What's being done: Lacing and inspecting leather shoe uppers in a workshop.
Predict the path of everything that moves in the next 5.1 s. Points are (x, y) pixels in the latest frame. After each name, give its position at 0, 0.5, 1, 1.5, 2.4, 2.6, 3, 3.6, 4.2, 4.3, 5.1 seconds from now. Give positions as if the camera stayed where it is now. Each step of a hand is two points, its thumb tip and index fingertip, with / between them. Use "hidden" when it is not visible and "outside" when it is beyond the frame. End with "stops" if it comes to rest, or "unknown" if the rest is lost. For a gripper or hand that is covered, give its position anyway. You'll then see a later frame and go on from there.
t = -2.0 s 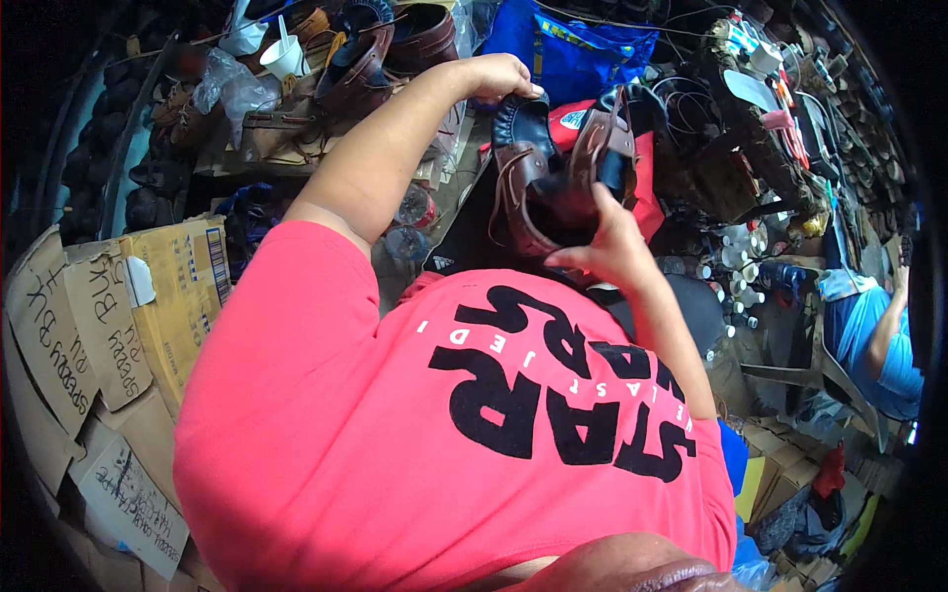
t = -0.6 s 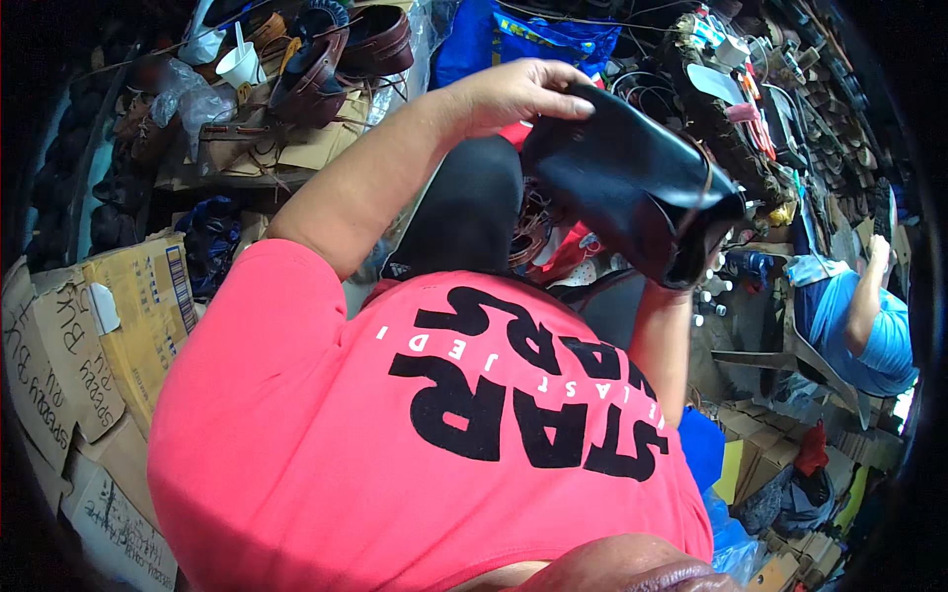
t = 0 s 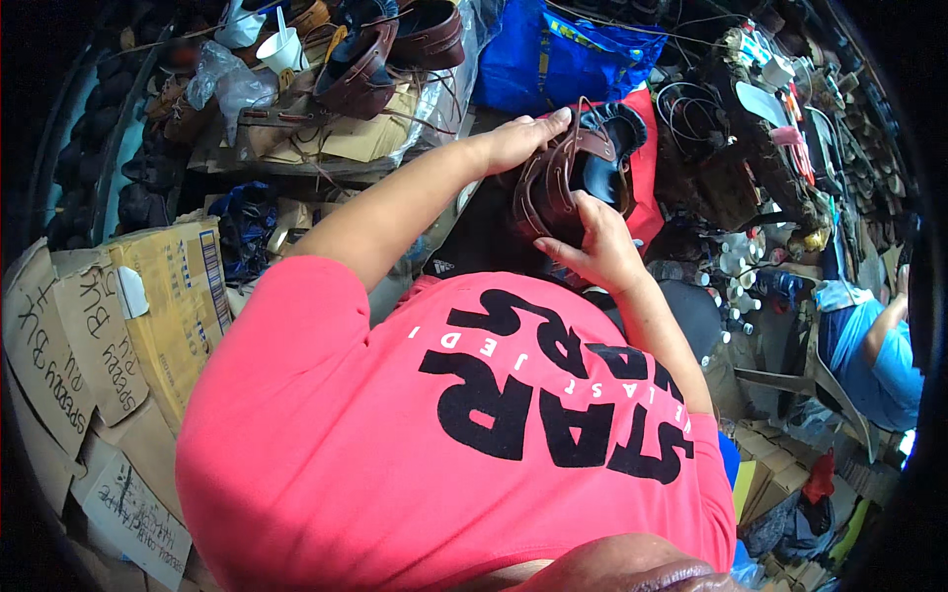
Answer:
nested pair of brown leather shoe uppers: (578, 175) (577, 176) (569, 177) (557, 166) (520, 170) (518, 170) (516, 166) (508, 170) (510, 177) (508, 179) (510, 194)
left hand: (569, 120)/(568, 140) (583, 121)/(553, 144) (549, 108)/(552, 122) (384, 58)/(391, 34) (492, 265)/(491, 210) (494, 261)/(502, 232) (505, 262)/(489, 245) (533, 266)/(515, 239) (558, 275)/(542, 257) (559, 277)/(541, 258) (427, 120)/(442, 117)
right hand: (546, 245)/(564, 207) (544, 255)/(561, 222) (525, 245)/(546, 219) (519, 229)/(543, 203) (607, 131)/(610, 139) (559, 192)/(561, 185) (546, 179)/(535, 174) (574, 140)/(552, 159) (537, 146)/(544, 147) (529, 142)/(535, 135) (562, 105)/(547, 108)

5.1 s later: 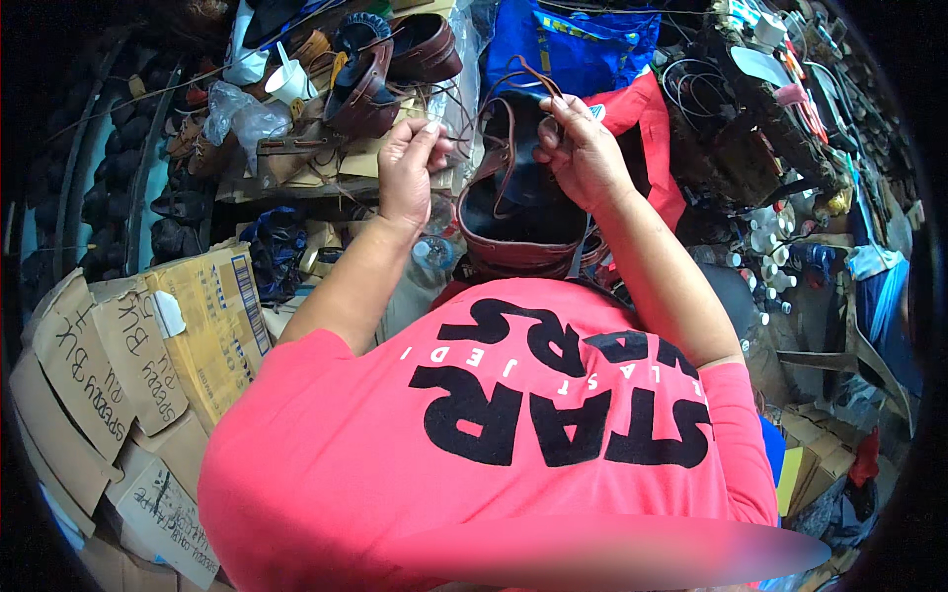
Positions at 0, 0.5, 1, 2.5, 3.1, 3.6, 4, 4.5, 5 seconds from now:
nested pair of brown leather shoe uppers: (521, 192) (530, 195) (531, 195) (533, 195) (535, 185) (519, 178) (529, 179) (546, 190) (543, 191)
left hand: (432, 132)/(447, 127) (523, 145)/(525, 140) (510, 63)/(508, 54) (551, 115)/(562, 118) (481, 89)/(452, 91) (474, 129)/(478, 92) (506, 144)/(494, 108) (533, 157)/(510, 148) (561, 103)/(577, 78)
right hand: (558, 98)/(545, 103) (564, 101)/(552, 105) (557, 106)/(556, 106) (566, 138)/(562, 126) (622, 128)/(597, 140) (685, 196)/(684, 179) (595, 173)/(595, 167) (556, 125)/(538, 112) (578, 101)/(554, 112)

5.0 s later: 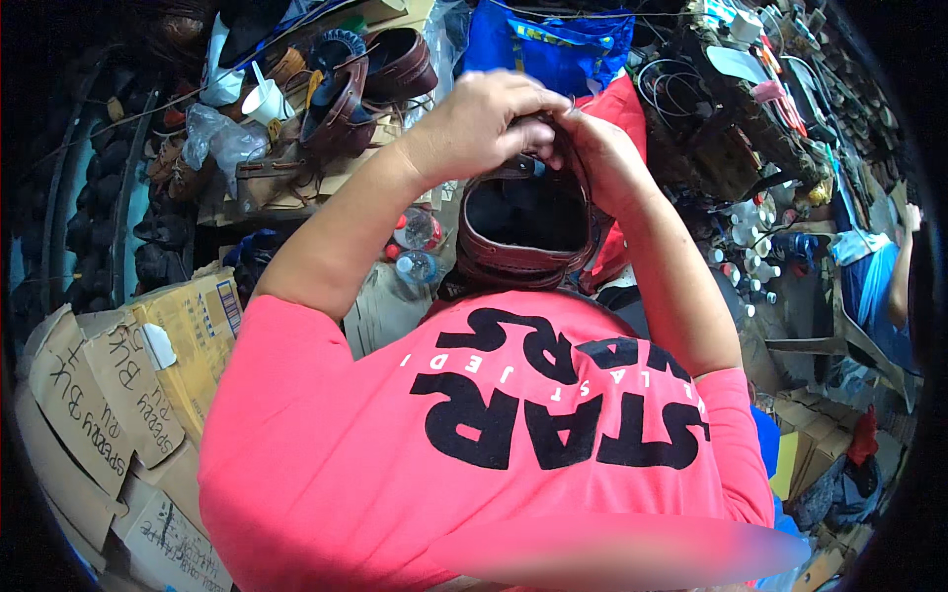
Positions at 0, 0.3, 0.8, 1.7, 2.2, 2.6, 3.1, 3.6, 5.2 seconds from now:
nested pair of brown leather shoe uppers: (524, 204) (521, 202) (521, 202) (522, 200) (516, 192) (717, 251) (716, 404) (671, 492) hidden
left hand: (539, 116)/(555, 90) (516, 127)/(523, 111) (533, 147)/(544, 127) (524, 103)/(534, 115) (470, 146)/(464, 125) (596, 211)/(605, 131) (604, 250)/(629, 199) (629, 260)/(658, 213) (605, 168)/(610, 141)
right hand: (556, 112)/(532, 125) (548, 113)/(534, 120) (554, 118)/(568, 116) (538, 145)/(543, 146) (600, 204)/(584, 189) (748, 292)/(752, 262) (731, 435)/(733, 418) (691, 530)/(695, 519) (663, 374)/(646, 378)

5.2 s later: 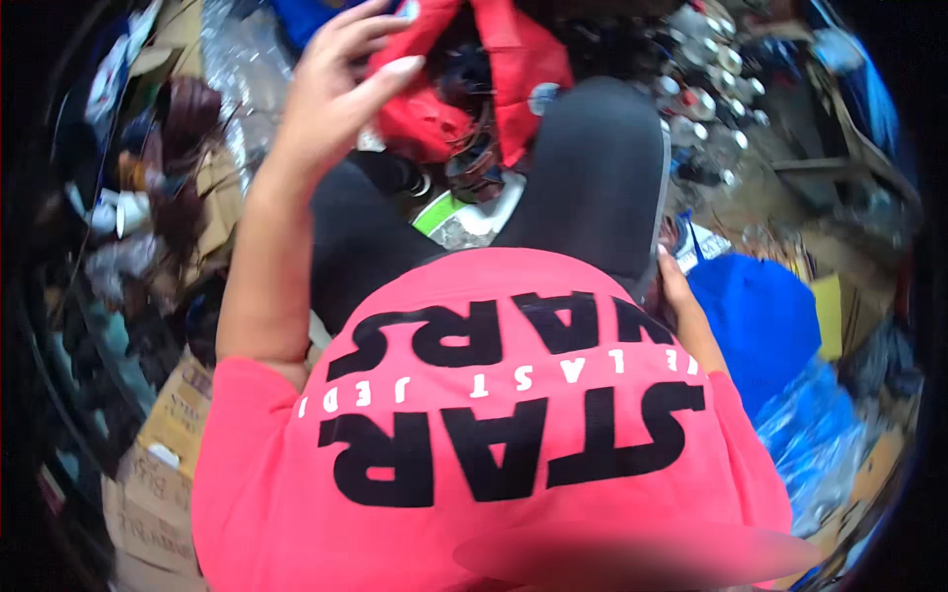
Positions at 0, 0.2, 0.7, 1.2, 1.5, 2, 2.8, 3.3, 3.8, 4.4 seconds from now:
brown and navy leather shoe upper: hidden hidden hidden (460, 68) (474, 69) hidden hidden (458, 41) (314, 47) (217, 109)
brown and navy leather shoe upper: (474, 166) (474, 166) (474, 166) (474, 166) (474, 166) (478, 151) (510, 76) (541, 67) (596, 67) (651, 8)
red tote bag: (474, 81) (474, 81) (474, 81) (474, 81) (458, 72) stops
left hand: (393, 68)/(390, 30) (426, 59)/(419, 48) (461, 89)/(468, 78) (443, 63)/(436, 47) (472, 59)/(471, 44) (479, 53)/(484, 39) (496, 40)/(475, 16) (450, 48)/(454, 39) (254, 60)/(290, 29) (117, 173)/(125, 127)
right hand: (653, 236)/(639, 243) (664, 238)/(646, 247) (717, 179)/(717, 165) (503, 120)/(507, 108) (563, 47)/(573, 55) (472, 139)/(478, 126) (500, 62)/(514, 64) (545, 30)/(549, 34) (694, 34)/(671, 28) (771, 56)/(731, 23)

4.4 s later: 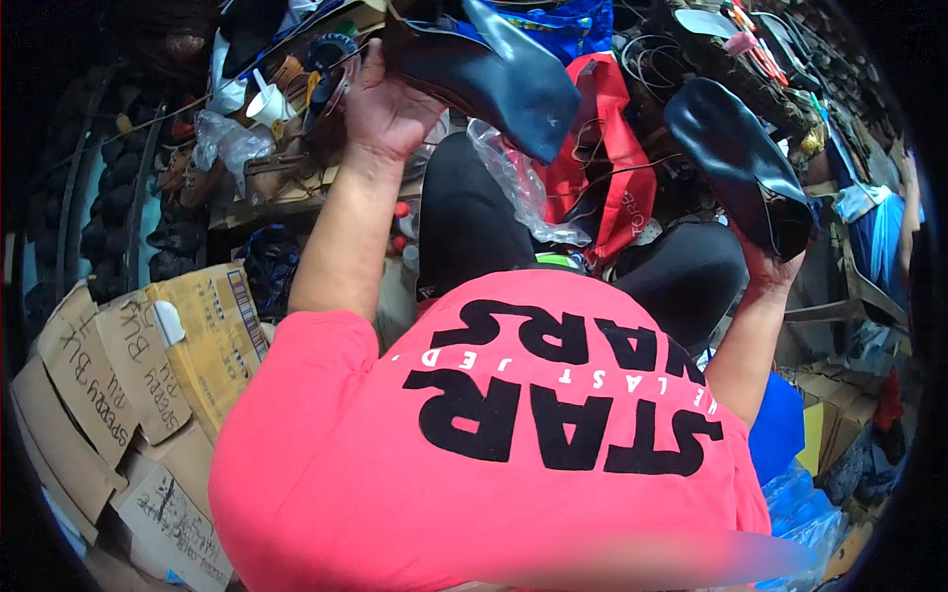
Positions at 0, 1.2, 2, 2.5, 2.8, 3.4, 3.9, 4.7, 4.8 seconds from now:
brown and navy leather shoe upper: (481, 74) (462, 153) (429, 195) (418, 204) (440, 187) (499, 136) (546, 170) (478, 132) (476, 127)
brown and navy leather shoe upper: (741, 160) (617, 116) hidden hidden hidden hidden hidden hidden hidden
brown and navy leather shoe upper: hidden hidden hidden hidden (607, 216) (685, 143) (781, 226) (626, 211) hidden
clear plastic bag: (521, 189) (521, 189) (632, 185) (599, 133) (598, 150) stops
left hand: (368, 44)/(409, 21) (486, 212)/(473, 195) (468, 251)/(469, 221) (464, 258)/(465, 233) (478, 253)/(479, 218) (489, 209)/(502, 192) (508, 247)/(505, 216) (479, 194)/(460, 171) (481, 190)/(456, 163)
right hand: (801, 202)/(782, 178) (633, 112)/(636, 94) (633, 185)/(632, 190) (608, 186)/(609, 174) (599, 238)/(612, 206) (745, 142)/(725, 130) (756, 151)/(740, 172) (635, 170)/(658, 156) (596, 171)/(614, 148)

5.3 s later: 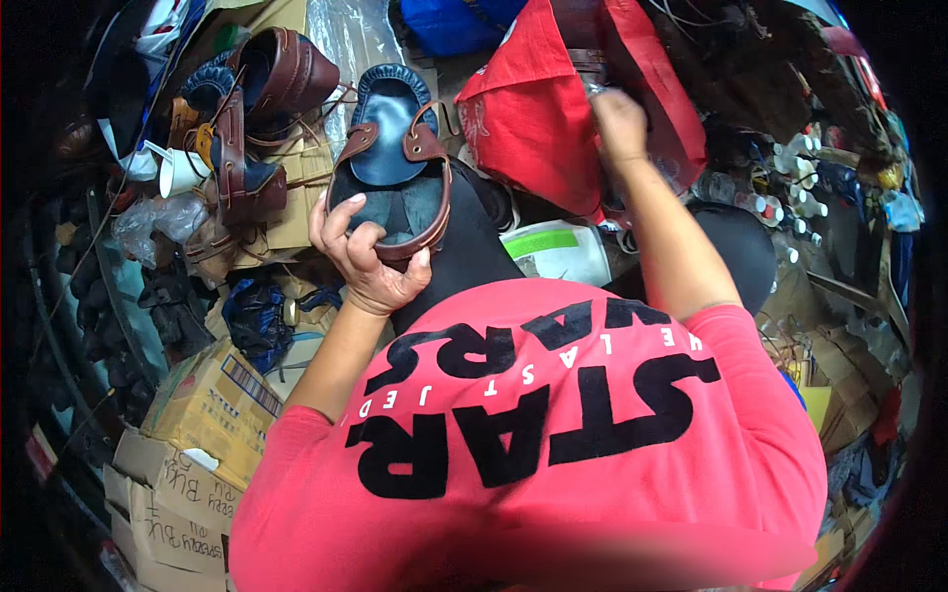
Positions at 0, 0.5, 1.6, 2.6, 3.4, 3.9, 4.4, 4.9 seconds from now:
brown and navy leather shoe upper: (390, 166) (382, 162) (456, 135) (464, 150) (501, 55) (468, 135) (406, 151) (441, 172)
brown and navy leather shoe upper: hidden (607, 142) (638, 120) hidden hidden hidden hidden hidden
brown and navy leather shoe upper: (237, 155) (237, 155) (237, 155) (226, 143) (447, 171) (439, 196) (454, 200) (472, 221)
red tote bag: (575, 104) (570, 109) (563, 141) stops
left hand: (430, 244)/(380, 226) (423, 249)/(374, 227) (485, 208)/(447, 177) (270, 169)/(206, 168) (468, 242)/(461, 219) (456, 237)/(409, 189) (490, 249)/(445, 205) (478, 298)/(465, 279)
right hand: (592, 94)/(592, 101) (433, 107)/(414, 118) (693, 74)/(662, 65) (498, 226)/(493, 186) (516, 161)/(510, 106) (492, 245)/(495, 191) (533, 185)/(514, 157) (459, 159)/(457, 136)

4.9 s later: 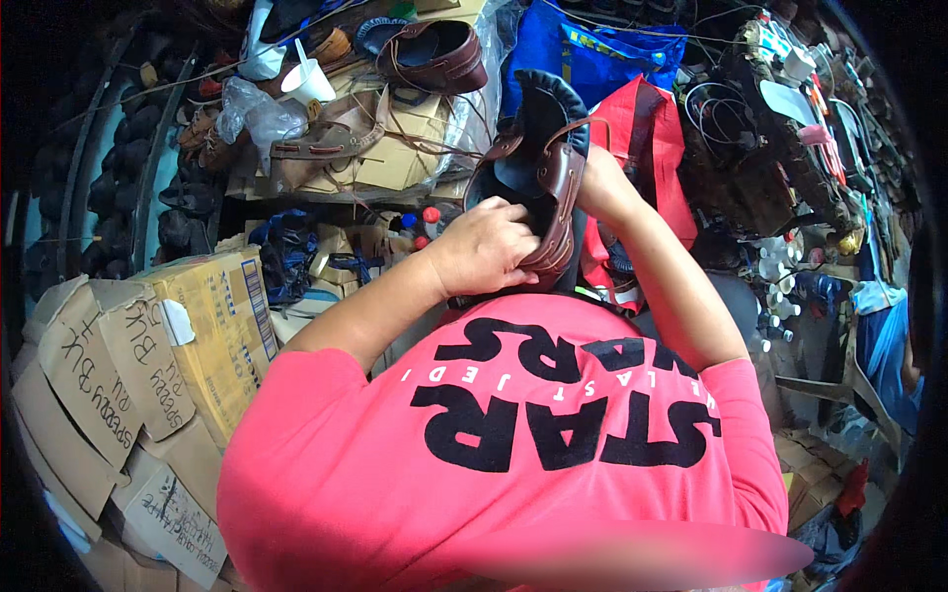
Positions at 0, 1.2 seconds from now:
left hand: (531, 280)/(527, 258) (586, 272)/(554, 268)
right hand: (548, 173)/(549, 160) (608, 168)/(577, 203)

